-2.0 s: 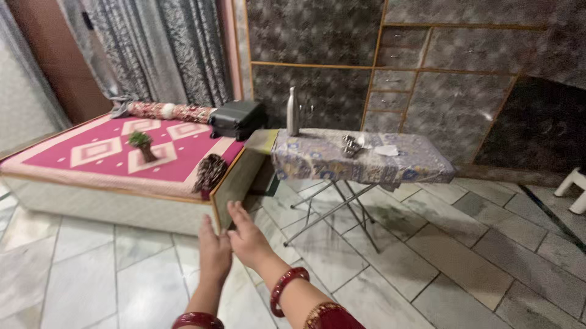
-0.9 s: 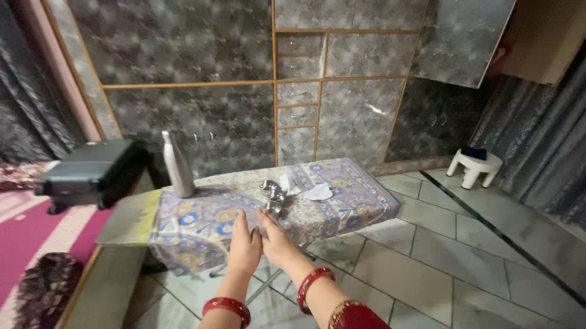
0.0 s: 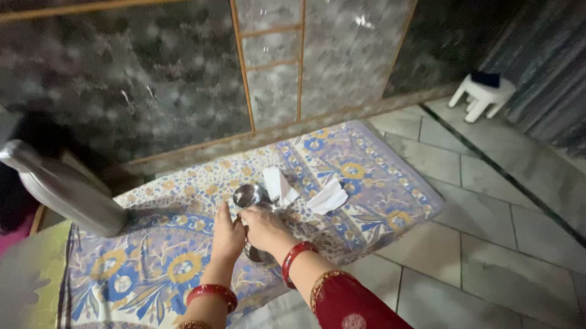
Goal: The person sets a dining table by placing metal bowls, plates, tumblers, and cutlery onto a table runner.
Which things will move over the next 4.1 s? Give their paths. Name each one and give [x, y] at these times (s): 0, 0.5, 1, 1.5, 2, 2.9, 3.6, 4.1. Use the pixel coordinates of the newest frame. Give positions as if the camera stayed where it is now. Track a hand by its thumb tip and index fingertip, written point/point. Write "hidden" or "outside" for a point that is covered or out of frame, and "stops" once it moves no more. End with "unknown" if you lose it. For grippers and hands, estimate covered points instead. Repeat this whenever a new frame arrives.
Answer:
small steel bowl: [247, 196] [243, 197] [161, 217] outside hidden hidden hidden hidden
left hand: [235, 218]/[223, 201] [215, 224]/[201, 208] [186, 223]/[134, 213] outside unknown
right hand: [250, 223]/[239, 211] [241, 221]/[239, 223] [164, 213]/[151, 209] outside unknown

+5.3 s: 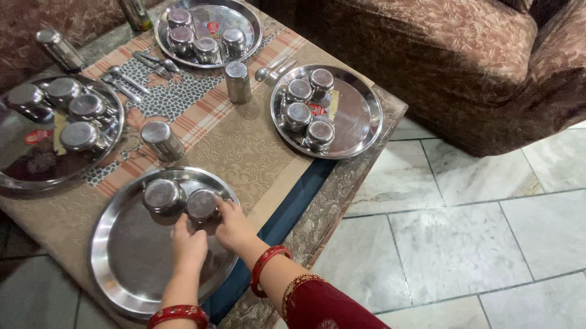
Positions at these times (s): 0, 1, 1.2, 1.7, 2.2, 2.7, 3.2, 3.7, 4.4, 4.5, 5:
left hand: [200, 232]/[183, 213] [253, 62]/outside [431, 18]/outside unknown
right hand: [224, 227]/[214, 199] [350, 72]/outside outside unknown

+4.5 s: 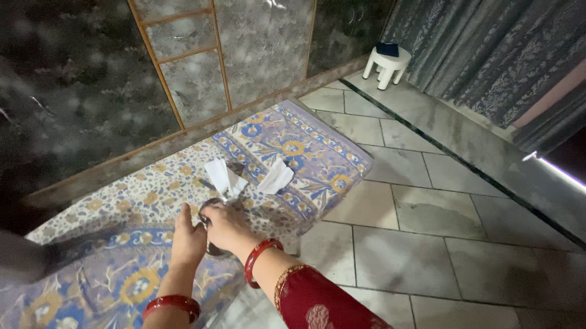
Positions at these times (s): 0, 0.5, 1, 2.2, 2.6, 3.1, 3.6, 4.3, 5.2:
small steel bowl: [212, 210] [217, 212] [144, 232] outside hidden hidden hidden hidden hidden
left hand: [199, 224]/[184, 204] [187, 228]/[174, 211] [149, 234]/[124, 220] unknown
right hand: [209, 223]/[203, 212] [201, 237]/[203, 232] [150, 226]/[142, 223] outside unknown

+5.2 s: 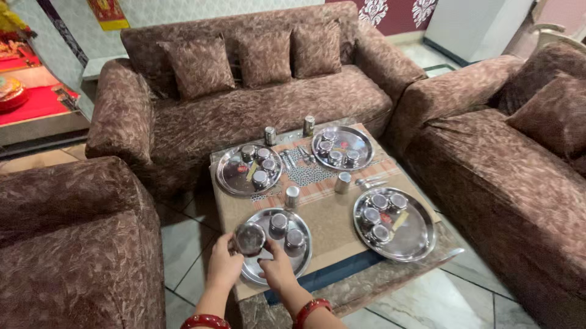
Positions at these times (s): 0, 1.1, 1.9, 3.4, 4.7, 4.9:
small steel bowl: [250, 239] [264, 234] [268, 218] stops
left hand: [237, 254]/[229, 232] [252, 241]/[252, 228] [268, 210]/[264, 192] outside unknown
right hand: [262, 260]/[264, 237] [267, 254]/[275, 238] [271, 213]/[280, 197] outside unknown

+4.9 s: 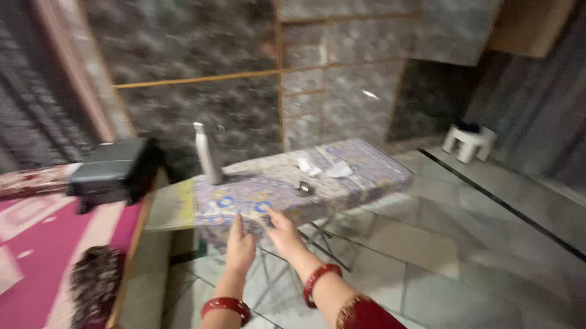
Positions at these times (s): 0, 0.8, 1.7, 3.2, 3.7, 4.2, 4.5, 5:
small steel bowl: [304, 188] [304, 181] [275, 179] outside hidden hidden hidden hidden
left hand: [249, 230]/[239, 212] [296, 196]/[289, 183] [263, 196]/[256, 189] outside unknown
right hand: [267, 229]/[267, 206] [305, 187]/[305, 176] [274, 190]/[270, 192] outside unknown

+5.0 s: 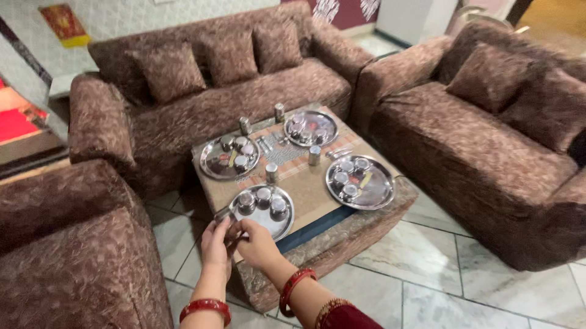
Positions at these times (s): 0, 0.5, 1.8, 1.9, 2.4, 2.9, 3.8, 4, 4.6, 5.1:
small steel bowl: [227, 219] [232, 210] [249, 200] [250, 199] [251, 193] [251, 193] hidden hidden hidden hidden
left hand: [223, 220]/[228, 216] [241, 215]/[222, 215] [252, 216]/[238, 208] [252, 215]/[239, 205] [253, 208]/[243, 194] [253, 184]/[233, 171] [298, 150]/[291, 131] [333, 153]/[328, 133] [519, 261]/[526, 231] unknown
right hand: [242, 242]/[232, 233] [250, 233]/[243, 222] [273, 219]/[272, 203] [272, 221]/[271, 206] [269, 213]/[270, 195] [265, 184]/[267, 157] [323, 162]/[335, 139] [363, 175]/[380, 152] [578, 328]/outside unknown

